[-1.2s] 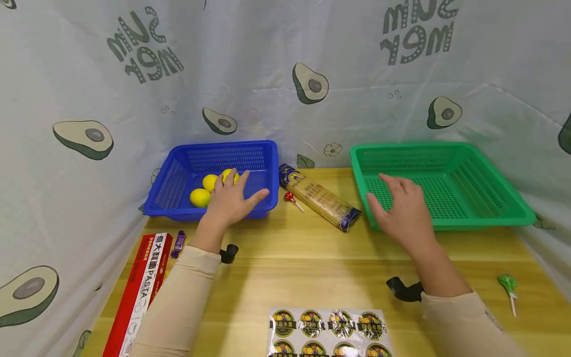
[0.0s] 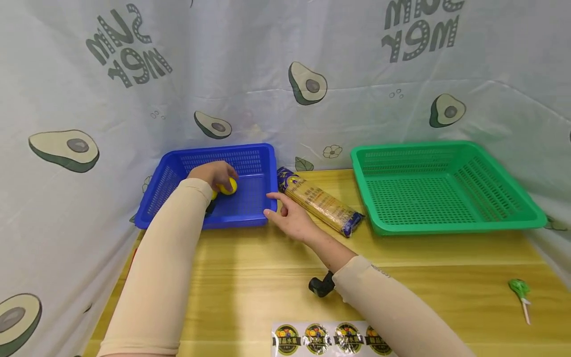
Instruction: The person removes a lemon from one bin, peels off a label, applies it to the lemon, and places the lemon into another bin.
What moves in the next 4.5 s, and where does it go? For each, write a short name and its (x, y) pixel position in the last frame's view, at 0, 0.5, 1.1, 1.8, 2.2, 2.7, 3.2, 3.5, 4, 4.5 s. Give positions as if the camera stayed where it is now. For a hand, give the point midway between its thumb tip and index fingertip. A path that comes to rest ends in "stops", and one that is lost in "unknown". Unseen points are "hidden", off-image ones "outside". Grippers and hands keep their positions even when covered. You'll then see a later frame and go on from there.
yellow lemon: (227, 185) (232, 178) (227, 212) (323, 272) (335, 273) (348, 266) stops
white sheet of round labels: (332, 349) (332, 349) (332, 349) (332, 349) (339, 351) (330, 336) (315, 327) (315, 329) stops
round black and gold fruit label: (378, 340) (378, 340) (378, 340) (378, 340) (383, 337) (374, 323) (355, 313) (355, 314) (354, 299) (345, 313)
left hand: (243, 185) (250, 178) (249, 210) (340, 273) (351, 275) (336, 285) (346, 324) (348, 325) (347, 325) (346, 314)
right hand: (275, 203) (276, 203) (281, 200) (384, 284) (393, 333) (384, 325) (367, 313) (368, 313) (370, 300) (361, 309)

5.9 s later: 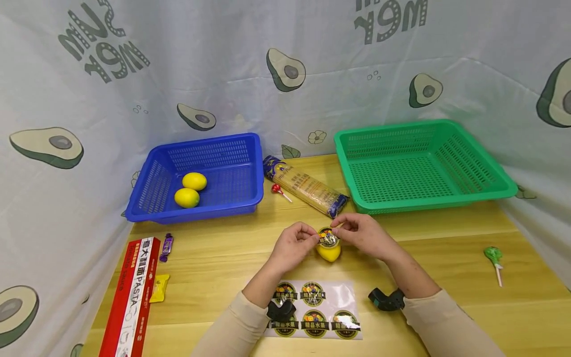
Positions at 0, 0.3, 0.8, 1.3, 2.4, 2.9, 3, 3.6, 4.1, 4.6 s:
yellow lemon: (328, 247) (328, 247) (328, 247) (325, 240) (324, 235) (315, 241) (316, 241) (327, 241) (326, 231) (325, 233)
round black and gold fruit label: (327, 238) (327, 238) (327, 239) (325, 236) (326, 238) (319, 248) (320, 247) (329, 241) (327, 230) (324, 234)
left hand: (329, 240) (328, 239) (328, 240) (329, 232) (331, 228) (337, 234) (335, 234) stops
right hand: (343, 232) (343, 233) (342, 234) (340, 230) (336, 223) (330, 228) (330, 228) (338, 222) stops

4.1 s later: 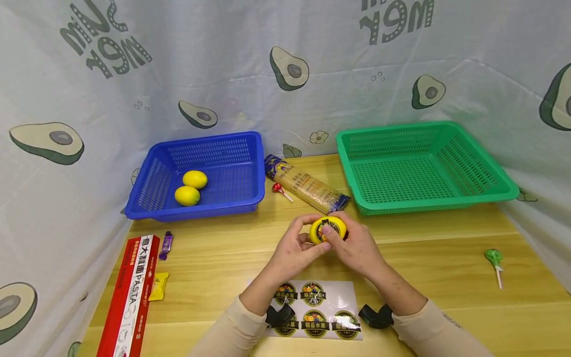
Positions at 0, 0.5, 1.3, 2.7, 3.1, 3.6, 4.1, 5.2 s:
yellow lemon: (328, 230) (326, 232) (325, 234) (322, 223) (357, 183) (387, 179) (385, 186) (393, 196)
round black and gold fruit label: (328, 230) (326, 233) (326, 235) (321, 225) (360, 186) (391, 181) (391, 190) (384, 200)
left hand: (337, 232) (335, 232) (334, 230) (339, 222) (375, 184) (402, 179) (401, 187) (230, 191)
right hand: (334, 224) (339, 224) (342, 222) (455, 196) (454, 197) (454, 197) (453, 198) (307, 217)

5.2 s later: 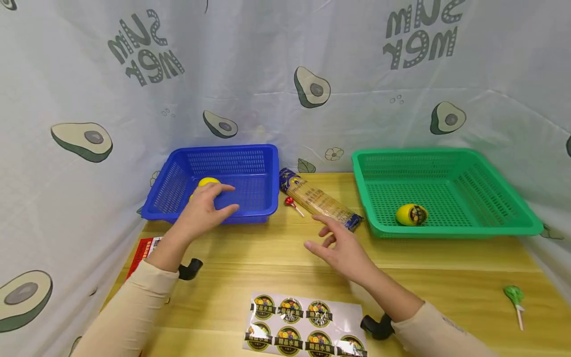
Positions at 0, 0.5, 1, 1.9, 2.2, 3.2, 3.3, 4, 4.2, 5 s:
yellow lemon: hidden (200, 201) (201, 201) (198, 179) (194, 186) (303, 268) (308, 266) (318, 265) stops
left hand: (247, 199) (219, 197) (217, 201) (212, 179) (208, 187) (317, 272) (323, 270) (330, 268) (330, 267) (316, 317)
right hand: (320, 230) (277, 193) (277, 194) (277, 195) (278, 194) (343, 261) (346, 280) (336, 315) (335, 314) (335, 308)

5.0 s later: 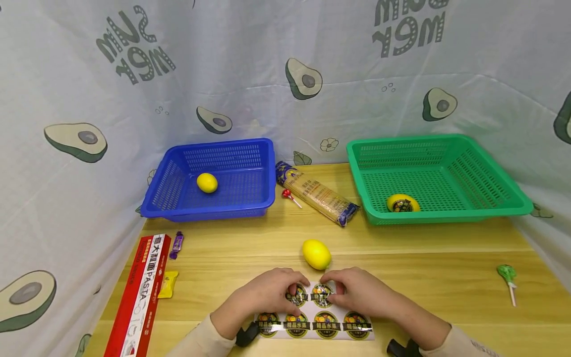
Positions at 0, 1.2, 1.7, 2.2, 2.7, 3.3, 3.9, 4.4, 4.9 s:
yellow lemon: (316, 254) (316, 254) (316, 254) (316, 254) (316, 254) (316, 254) (309, 243) (314, 237) (308, 240)
round black and gold fruit label: (322, 295) (319, 272) (318, 259) (314, 251) (313, 250) (312, 250) (306, 240) (312, 240) (306, 246)
left hand: (316, 305) (322, 289) (321, 275) (318, 262) (317, 262) (317, 262) (314, 249) (316, 242) (320, 240)
right hand: (333, 296) (340, 277) (332, 255) (331, 246) (330, 247) (330, 248) (328, 236) (318, 233) (318, 233)

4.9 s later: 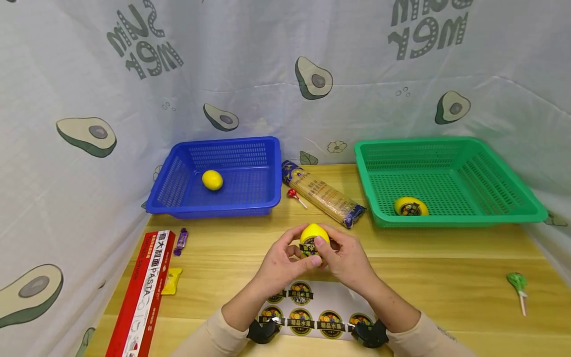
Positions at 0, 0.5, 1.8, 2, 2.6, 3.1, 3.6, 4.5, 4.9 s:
yellow lemon: (314, 242) (313, 245) (314, 254) (314, 254) (323, 256) (317, 243) (319, 248) stops
round black and gold fruit label: (311, 247) (312, 251) (315, 260) (316, 261) (324, 259) (316, 242) (316, 249) stops
left hand: (326, 242) (320, 237) (330, 248) (327, 245) (327, 248) (326, 242) (331, 254) (327, 249) (327, 250)
right hand: (323, 234) (323, 236) (323, 246) (325, 245) (328, 240) (324, 236) (327, 241) (359, 240) (440, 228)

